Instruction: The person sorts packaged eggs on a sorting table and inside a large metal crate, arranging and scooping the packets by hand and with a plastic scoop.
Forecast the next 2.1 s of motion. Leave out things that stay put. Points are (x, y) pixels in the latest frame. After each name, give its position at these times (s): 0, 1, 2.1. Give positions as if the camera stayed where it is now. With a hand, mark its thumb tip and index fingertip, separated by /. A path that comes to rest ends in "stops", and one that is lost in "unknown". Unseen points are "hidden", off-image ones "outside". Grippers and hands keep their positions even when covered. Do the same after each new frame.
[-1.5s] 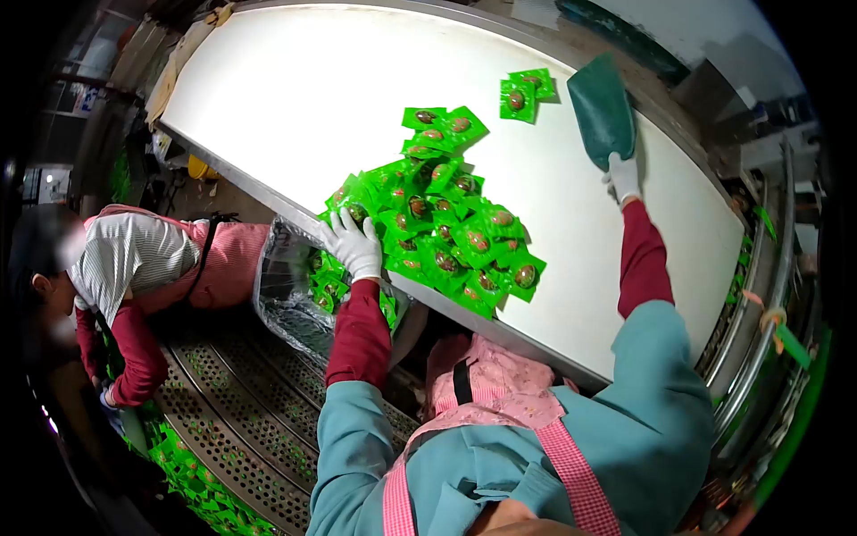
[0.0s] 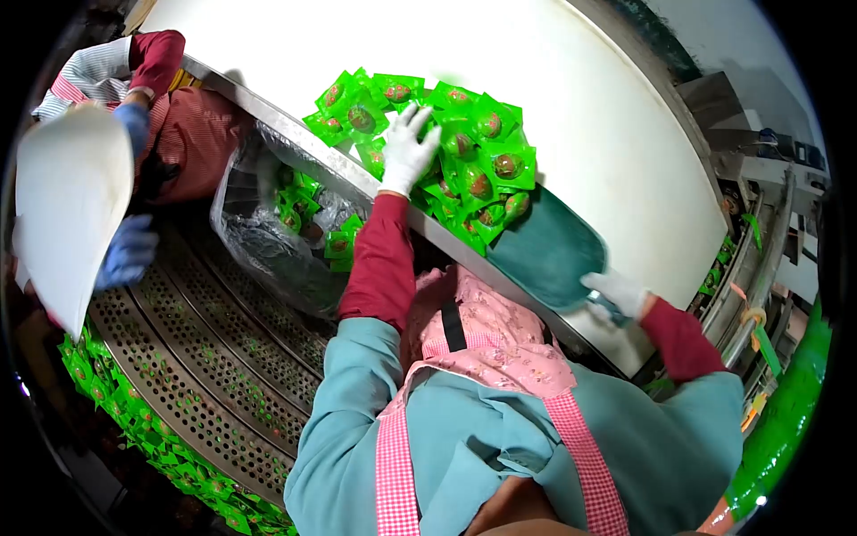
dark green plastic scoop: (550, 252) (492, 224) (177, 514)
bunch of green egg packets: (466, 161) (479, 150) (158, 475)
left hand: (440, 132)/(428, 111) (458, 132)/(448, 116) (174, 511)/(162, 501)
right hand: (585, 278)/(588, 292) (509, 216)/(514, 240) (172, 517)/(179, 508)

